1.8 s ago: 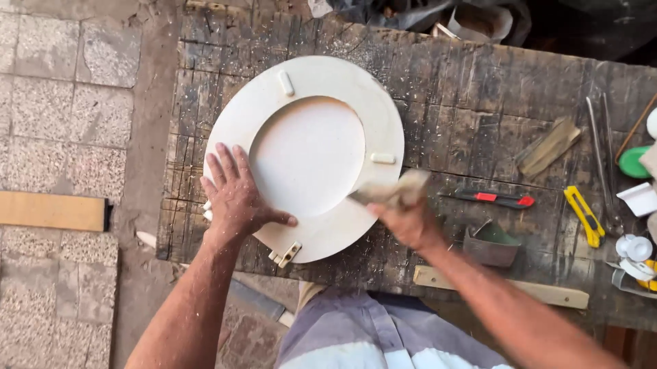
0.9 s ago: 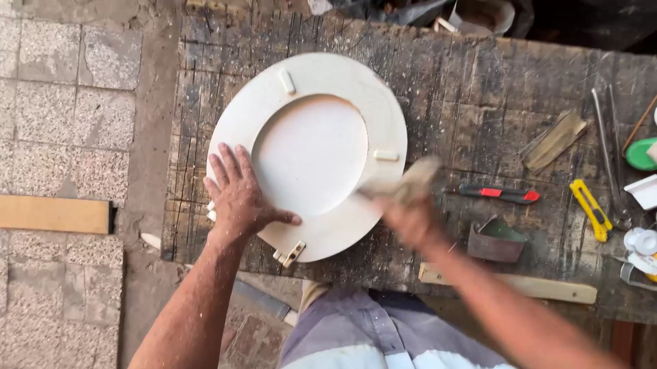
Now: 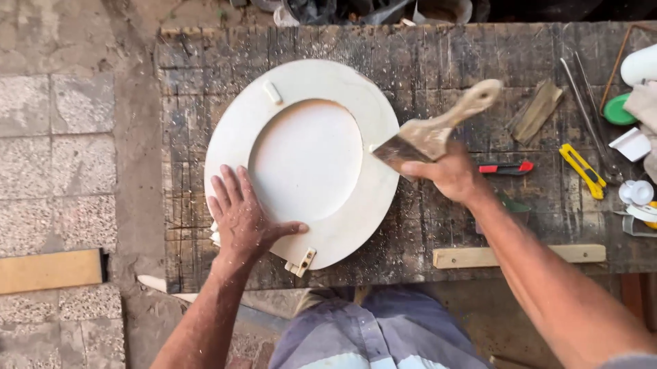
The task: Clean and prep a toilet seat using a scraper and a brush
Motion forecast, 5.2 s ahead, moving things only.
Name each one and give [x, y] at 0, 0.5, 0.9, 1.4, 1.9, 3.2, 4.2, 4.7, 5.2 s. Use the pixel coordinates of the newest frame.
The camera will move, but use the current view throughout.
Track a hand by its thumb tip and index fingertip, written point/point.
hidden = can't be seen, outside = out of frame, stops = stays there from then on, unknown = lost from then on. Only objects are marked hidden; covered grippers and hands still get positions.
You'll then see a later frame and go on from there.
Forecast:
metal scraper with wooden handle: [431, 131] [406, 143] [403, 148] [389, 170] [411, 139] [425, 145] [416, 165] [428, 149] [418, 160]
right hand: [396, 172]/[400, 144] [386, 172]/[383, 155] [381, 174]/[381, 165] [376, 195]/[375, 180] [379, 177]/[385, 170] [397, 186]/[404, 188] [380, 189]/[397, 192] [389, 185]/[399, 190] [387, 196]/[393, 197]

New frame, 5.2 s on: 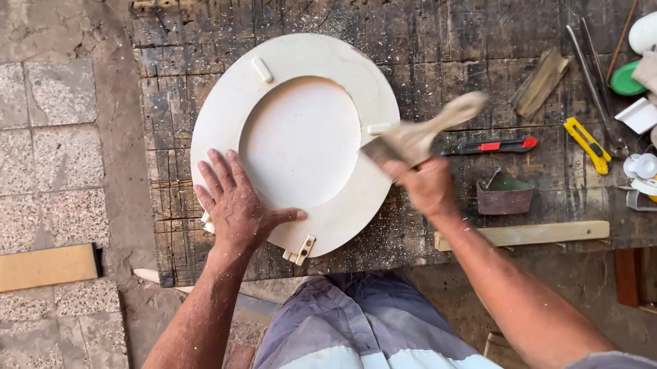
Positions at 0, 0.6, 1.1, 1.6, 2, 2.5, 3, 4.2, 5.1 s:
metal scraper with wooden handle: [419, 135] [420, 148] [391, 164] [417, 124] [377, 155] [404, 106] [376, 136] [363, 164] [410, 203]
left hand: [308, 217]/[227, 151] [306, 218]/[228, 151] [307, 216]/[227, 150] [317, 221]/[260, 167] [333, 223]/[269, 174] [332, 224]/[269, 174] [332, 226]/[271, 174] [332, 226]/[270, 173] [388, 257]/[379, 213]
right hand: [387, 176]/[393, 176] [387, 169]/[395, 177] [376, 184]/[389, 189] [388, 167]/[398, 174] [366, 179]/[371, 184] [381, 151]/[385, 149] [374, 156]/[377, 156] [356, 184]/[369, 195] [381, 241]/[381, 215]

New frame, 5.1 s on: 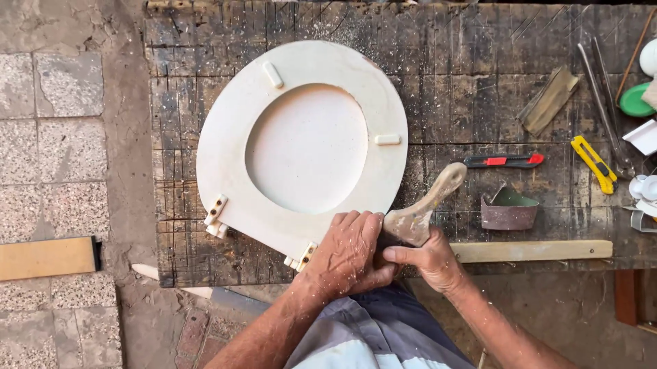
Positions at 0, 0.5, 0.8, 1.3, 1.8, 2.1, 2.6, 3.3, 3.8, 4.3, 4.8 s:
metal scraper with wooden handle: [415, 216] [447, 138] [441, 139] [423, 155] [431, 150] [427, 146] [430, 136] [431, 133] [426, 139] stops
left hand: [390, 270]/[383, 225] [337, 223]/[288, 172] [348, 230]/[292, 168] [346, 232]/[292, 164] stops
right hand: [384, 253]/[384, 227] [419, 158]/[425, 152] [410, 155]/[415, 152] [391, 160]/[397, 165] [418, 160]/[420, 159] [395, 158]/[408, 152] [395, 154]/[401, 144] [396, 151]/[401, 147] [394, 156]/[399, 153] [395, 161]/[400, 147] [392, 156]/[398, 148]

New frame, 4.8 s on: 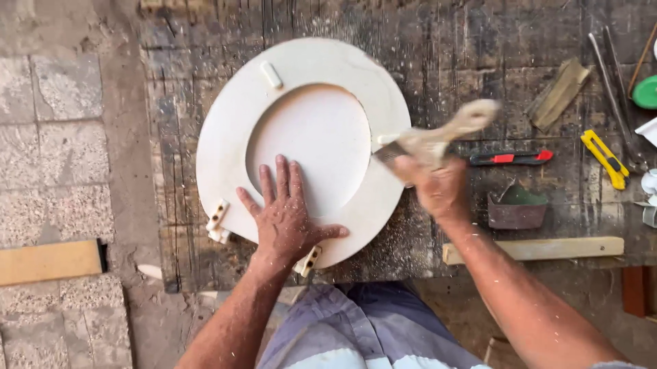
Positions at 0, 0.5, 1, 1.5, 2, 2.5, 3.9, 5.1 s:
metal scraper with wooden handle: [430, 141] [425, 148] [444, 137] [434, 142] [412, 165] [454, 133] [449, 149] [434, 154]
right hand: [395, 158]/[401, 150] [387, 167]/[397, 165] [408, 160]/[413, 161] [403, 163]/[404, 167] [417, 159]/[422, 160] [395, 174]/[401, 183] [438, 168]/[430, 184] [401, 172]/[409, 183]

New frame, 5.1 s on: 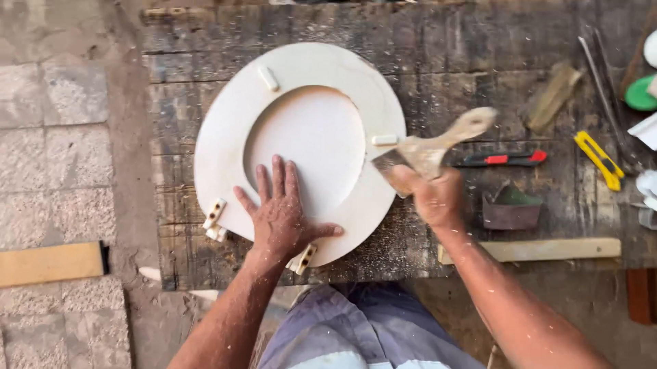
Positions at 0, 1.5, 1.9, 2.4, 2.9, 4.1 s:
metal scraper with wooden handle: [428, 152] [415, 163] [425, 153] [437, 147] [427, 153] [374, 201]
right hand: [395, 170]/[403, 180] [391, 181]/[399, 179] [393, 174]/[398, 180] [404, 176]/[407, 176] [391, 174]/[399, 185] [357, 220]/[359, 215]

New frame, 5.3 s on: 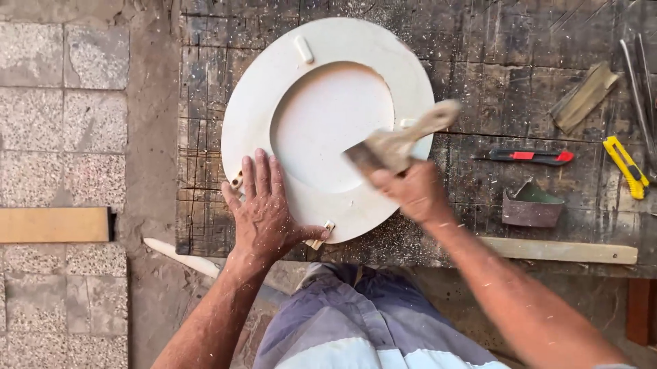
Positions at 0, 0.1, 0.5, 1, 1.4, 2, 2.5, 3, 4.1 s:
metal scraper with wooden handle: [395, 144] [447, 121] [459, 118] [421, 166] [453, 146] [430, 169] [426, 185] [472, 131] [475, 101]
white toilet seat with lid: [330, 130] [328, 132] [327, 129] [327, 131] [327, 132] [324, 131] [326, 136] [325, 131] [342, 99]
left hand: [331, 238]/[273, 159] [330, 237]/[273, 158] [329, 238]/[273, 160] [328, 239]/[272, 160] [330, 238]/[272, 160] [329, 237]/[272, 160] [327, 238]/[273, 159] [313, 262]/[314, 187] [344, 206]/[293, 126]
right hand: [381, 170]/[386, 179] [399, 160]/[404, 173] [418, 162]/[426, 170] [416, 181]/[424, 184] [417, 186]/[420, 190] [398, 200]/[403, 215] [403, 194]/[406, 203] [437, 163]/[438, 168] [436, 132]/[444, 145]

